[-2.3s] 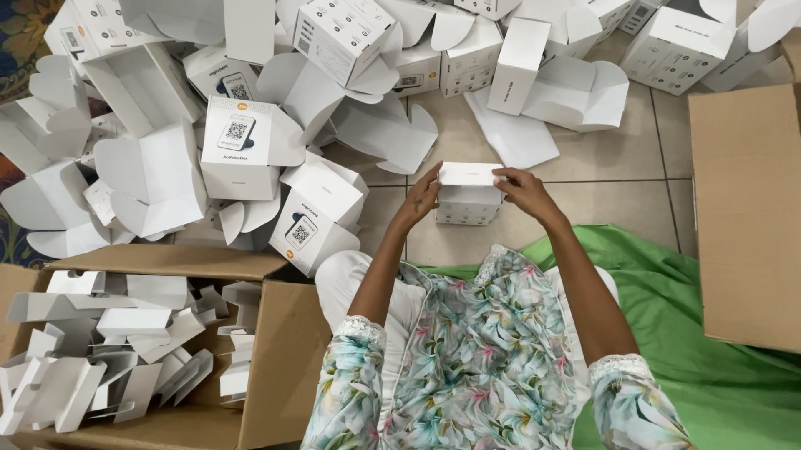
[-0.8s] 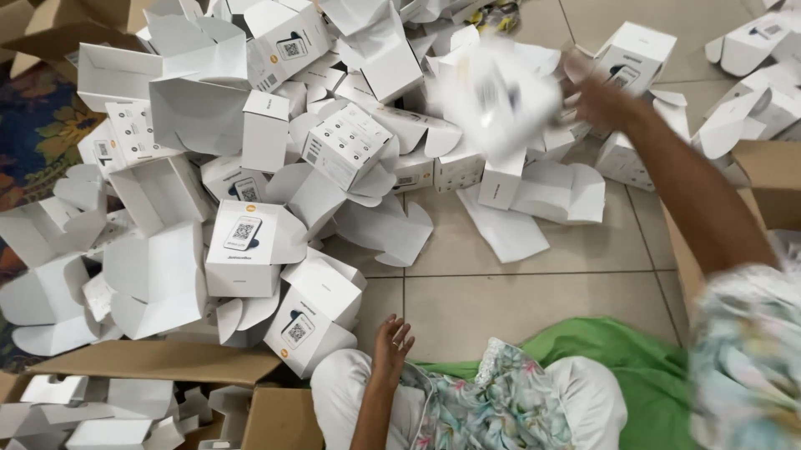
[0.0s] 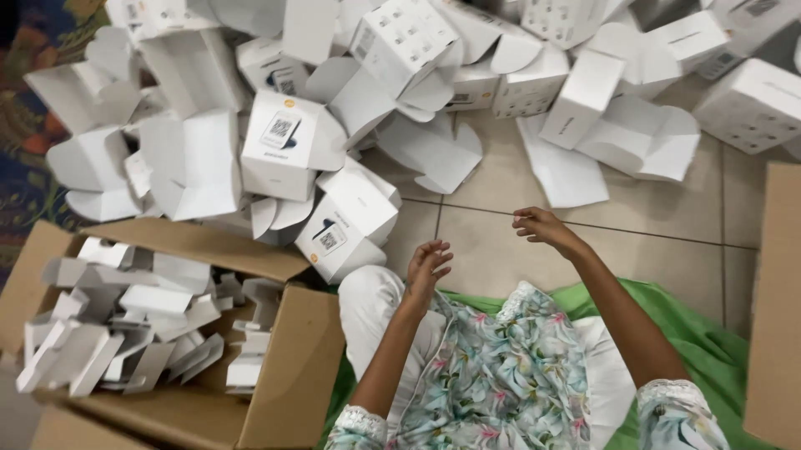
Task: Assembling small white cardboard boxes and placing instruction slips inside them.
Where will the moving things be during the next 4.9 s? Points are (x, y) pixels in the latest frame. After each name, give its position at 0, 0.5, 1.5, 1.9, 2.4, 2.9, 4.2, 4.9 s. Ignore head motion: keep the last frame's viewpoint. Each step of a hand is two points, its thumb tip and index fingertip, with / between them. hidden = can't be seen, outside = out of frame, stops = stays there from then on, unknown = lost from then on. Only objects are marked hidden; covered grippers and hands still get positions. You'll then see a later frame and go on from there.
white product box with QR picture: (343, 231) (351, 201) (507, 239) (497, 239) (510, 237) (519, 231) stops
left hand: (436, 252)/(440, 243) (332, 182)/(326, 186) (474, 189)/(464, 187) (465, 199)/(450, 192) (480, 206)/(464, 185) (625, 304)/(647, 291) (563, 284)/(576, 268) (534, 287)/(541, 270)
right hand: (516, 219)/(515, 215) (386, 192)/(393, 193) (550, 226)/(560, 199) (495, 284)/(502, 264) (630, 310)/(639, 291) outside outside outside

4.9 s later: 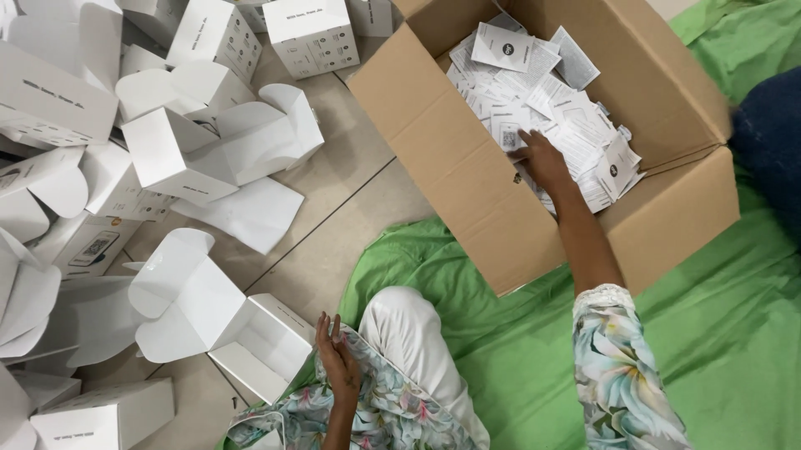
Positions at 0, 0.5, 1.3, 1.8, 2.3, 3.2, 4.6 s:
white product box with QR picture: (254, 341) (254, 341) (254, 341) (254, 341) (254, 341) (254, 341) (271, 336)
instruction slip with QR code: hidden (580, 116) (578, 87) (604, 138) stops
instruction slip with QR code: hidden hidden (512, 134) (518, 133) (494, 55) (294, 384) (294, 340)
left hand: (337, 337)/(326, 320) (335, 339)/(324, 317) (336, 339)/(324, 317) (327, 339)/(317, 319) (329, 342)/(317, 318) (257, 396)/(275, 383) (291, 356)/(259, 347)
right hand: (527, 155)/(513, 145) (537, 159)/(554, 161) (576, 115)/(579, 112) (522, 124)/(542, 94) (515, 66)/(533, 55) (281, 350)/(289, 343) (315, 327)/(310, 308)

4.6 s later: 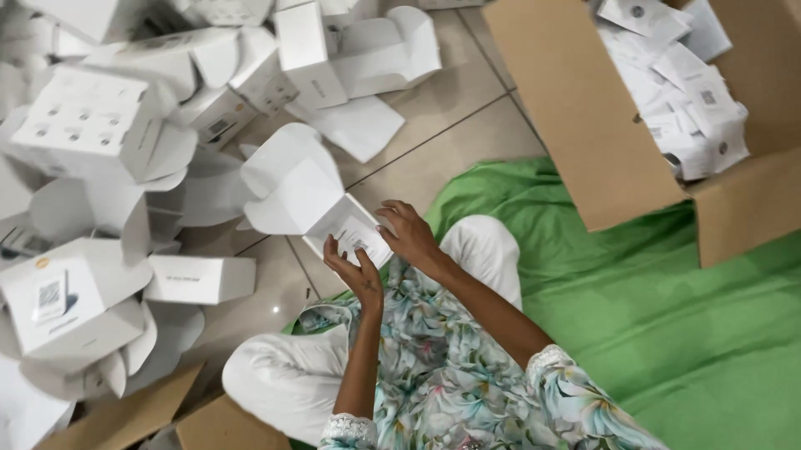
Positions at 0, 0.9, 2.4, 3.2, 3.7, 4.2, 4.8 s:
white product box with QR picture: (340, 230) (331, 243) stops
instruction slip with QR code: (355, 243) (340, 250) stops
small white paper slip: hidden hidden (517, 42) (372, 212) hidden hidden hidden
folded white cardboard insert: outside outside outside outside outside outside (317, 347)
left hand: (358, 250)/(330, 236) (603, 120)/(607, 101) (579, 123)/(574, 106) (390, 336)/(373, 316) outside outside (261, 349)/(251, 352)
right hand: (383, 228)/(380, 210) (590, 164)/(604, 146) (513, 53)/(513, 46) (384, 205)/(383, 193) (195, 444)/(176, 438) outside (329, 348)/(288, 316)

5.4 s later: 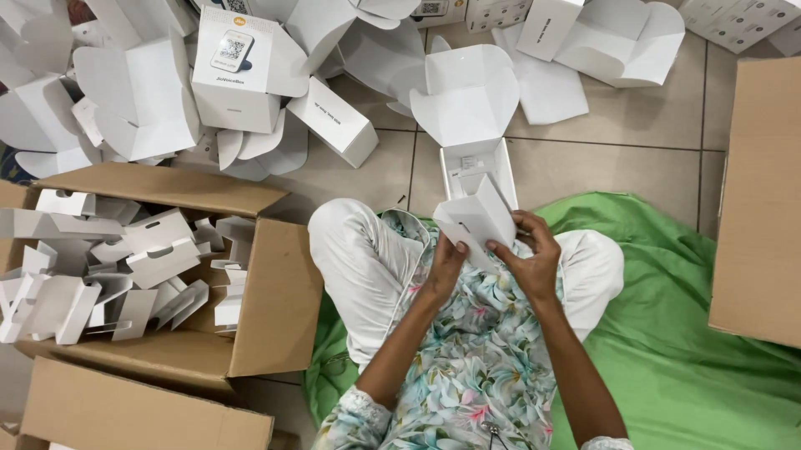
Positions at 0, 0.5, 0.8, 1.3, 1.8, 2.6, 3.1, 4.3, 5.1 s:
white product box with QR picture: (477, 169) (477, 169) (477, 169) (487, 187) (486, 195) (487, 182) (495, 169) stops
folded white cardboard insert: (477, 221) (484, 211) (500, 207) (485, 195) (487, 202) (487, 186) (495, 170) stops
white cardboard cover insert: hidden hidden hidden hidden hidden hidden hidden (396, 252) (523, 190)
left hand: (464, 247)/(466, 223) (474, 231)/(473, 223) (488, 243)/(496, 219) (466, 217)/(445, 201) (459, 233)/(447, 195) (454, 221)/(425, 198) outside (338, 242)/(351, 238) (484, 208)/(486, 166)
right hand: (491, 242)/(511, 217) (544, 237)/(531, 232) (509, 218)/(510, 209) (489, 160)/(474, 143) (484, 170)/(475, 150) (471, 207)/(468, 188) (241, 349)/(205, 336) (482, 270)/(498, 150) (553, 215)/(551, 151)

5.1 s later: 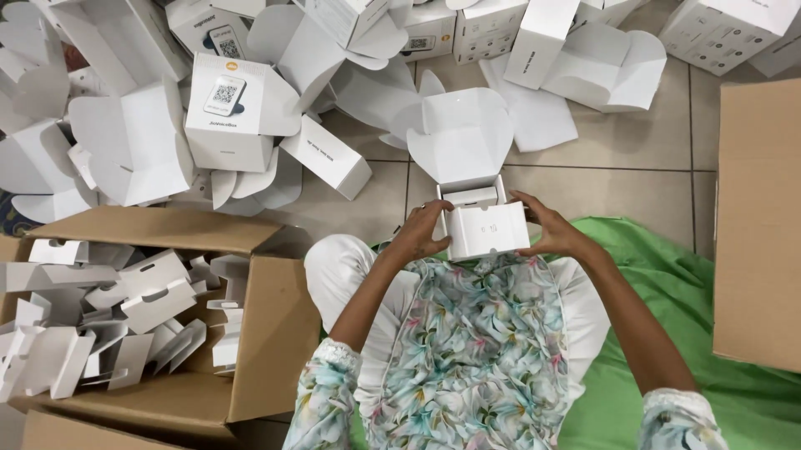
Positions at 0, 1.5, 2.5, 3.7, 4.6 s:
white product box with QR picture: (473, 200) (485, 212) (485, 217) (482, 205) (486, 192)
white cardboard cover insert: (487, 230) (483, 213) (484, 215) (478, 195) (484, 186)
left hand: (449, 248)/(449, 206) (456, 220)/(450, 183) (454, 232)/(457, 183) (457, 235)/(453, 190) (443, 183)/(439, 169)
right hand: (517, 255)/(511, 190) (512, 233)/(504, 172) (517, 233)/(494, 191) (480, 211)/(477, 196) (520, 182)/(531, 172)

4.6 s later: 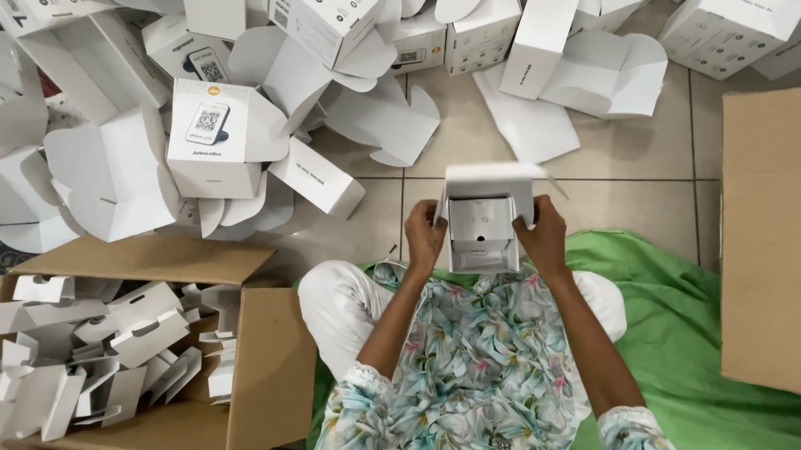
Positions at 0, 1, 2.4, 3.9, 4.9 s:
white product box with QR picture: (483, 225) (497, 244) (478, 259) (495, 219) (477, 248)
left hand: (439, 218)/(435, 204) (436, 259)/(432, 246) (462, 287)/(436, 272) (463, 227)/(449, 197) (434, 251)/(458, 252)
right hand: (518, 217)/(529, 208) (590, 236)/(576, 235) (497, 276)/(516, 264) (527, 217)/(534, 193) (530, 283)/(518, 274)

